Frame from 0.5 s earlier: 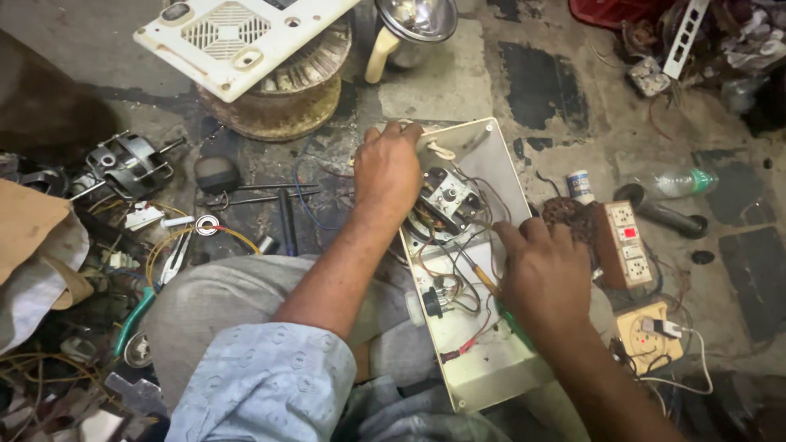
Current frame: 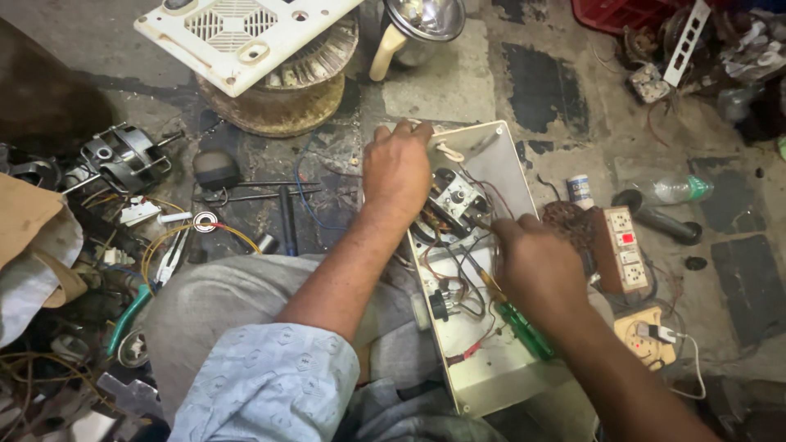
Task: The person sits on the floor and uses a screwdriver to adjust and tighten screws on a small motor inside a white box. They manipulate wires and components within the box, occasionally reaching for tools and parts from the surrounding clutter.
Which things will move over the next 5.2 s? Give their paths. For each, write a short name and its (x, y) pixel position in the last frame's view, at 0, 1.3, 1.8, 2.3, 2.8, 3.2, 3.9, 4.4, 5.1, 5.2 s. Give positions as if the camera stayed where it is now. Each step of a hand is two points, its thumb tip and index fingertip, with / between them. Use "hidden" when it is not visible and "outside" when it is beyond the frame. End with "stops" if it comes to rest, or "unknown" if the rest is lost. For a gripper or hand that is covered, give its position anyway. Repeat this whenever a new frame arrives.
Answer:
white plastic box with motor and wiring: (489, 268) (488, 264) (471, 259) (462, 210) (486, 197) (517, 192) (533, 190) (494, 214) (442, 206) (441, 205)
small yellow tester screwdriver: (489, 228) (484, 228) (493, 214) (546, 150) (541, 128) (552, 123) (557, 125) (551, 245) (545, 369) (544, 384)
left hand: (419, 150)/(426, 134) (423, 159)/(431, 134) (408, 137)/(416, 113) (424, 99)/(430, 81) (411, 90)/(414, 76) (415, 67)/(412, 68) (426, 79)/(427, 76) (391, 150)/(388, 132) (351, 162)/(357, 130) (353, 158)/(361, 125)
right hand: (508, 248)/(497, 231) (506, 266)/(494, 227) (499, 240)/(493, 216) (529, 162)/(528, 138) (532, 142)/(524, 121) (557, 138)/(551, 116) (576, 144)/(568, 114) (676, 192)/(676, 175) (551, 349)/(552, 337) (575, 337)/(582, 327)

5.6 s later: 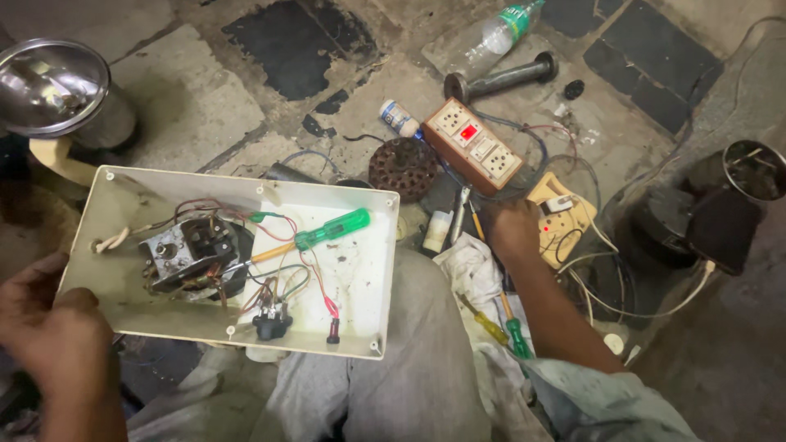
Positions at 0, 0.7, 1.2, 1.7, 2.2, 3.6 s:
white plastic box with motor and wiring: (236, 262) (237, 267) (277, 261) (204, 278) stops
small thin wire piece: hidden hidden hidden hidden (290, 310) (279, 274)
left hand: (85, 293)/(59, 261) (83, 294)/(60, 267) (83, 281)/(56, 243) (212, 319)/(185, 307) (276, 355)/(263, 332) (122, 345)/(131, 327)
right hand: (488, 214)/(484, 209) (464, 206)/(466, 192) (443, 186)/(448, 188) (474, 185)/(465, 178) (318, 296)/(314, 277) (302, 291)/(292, 267)

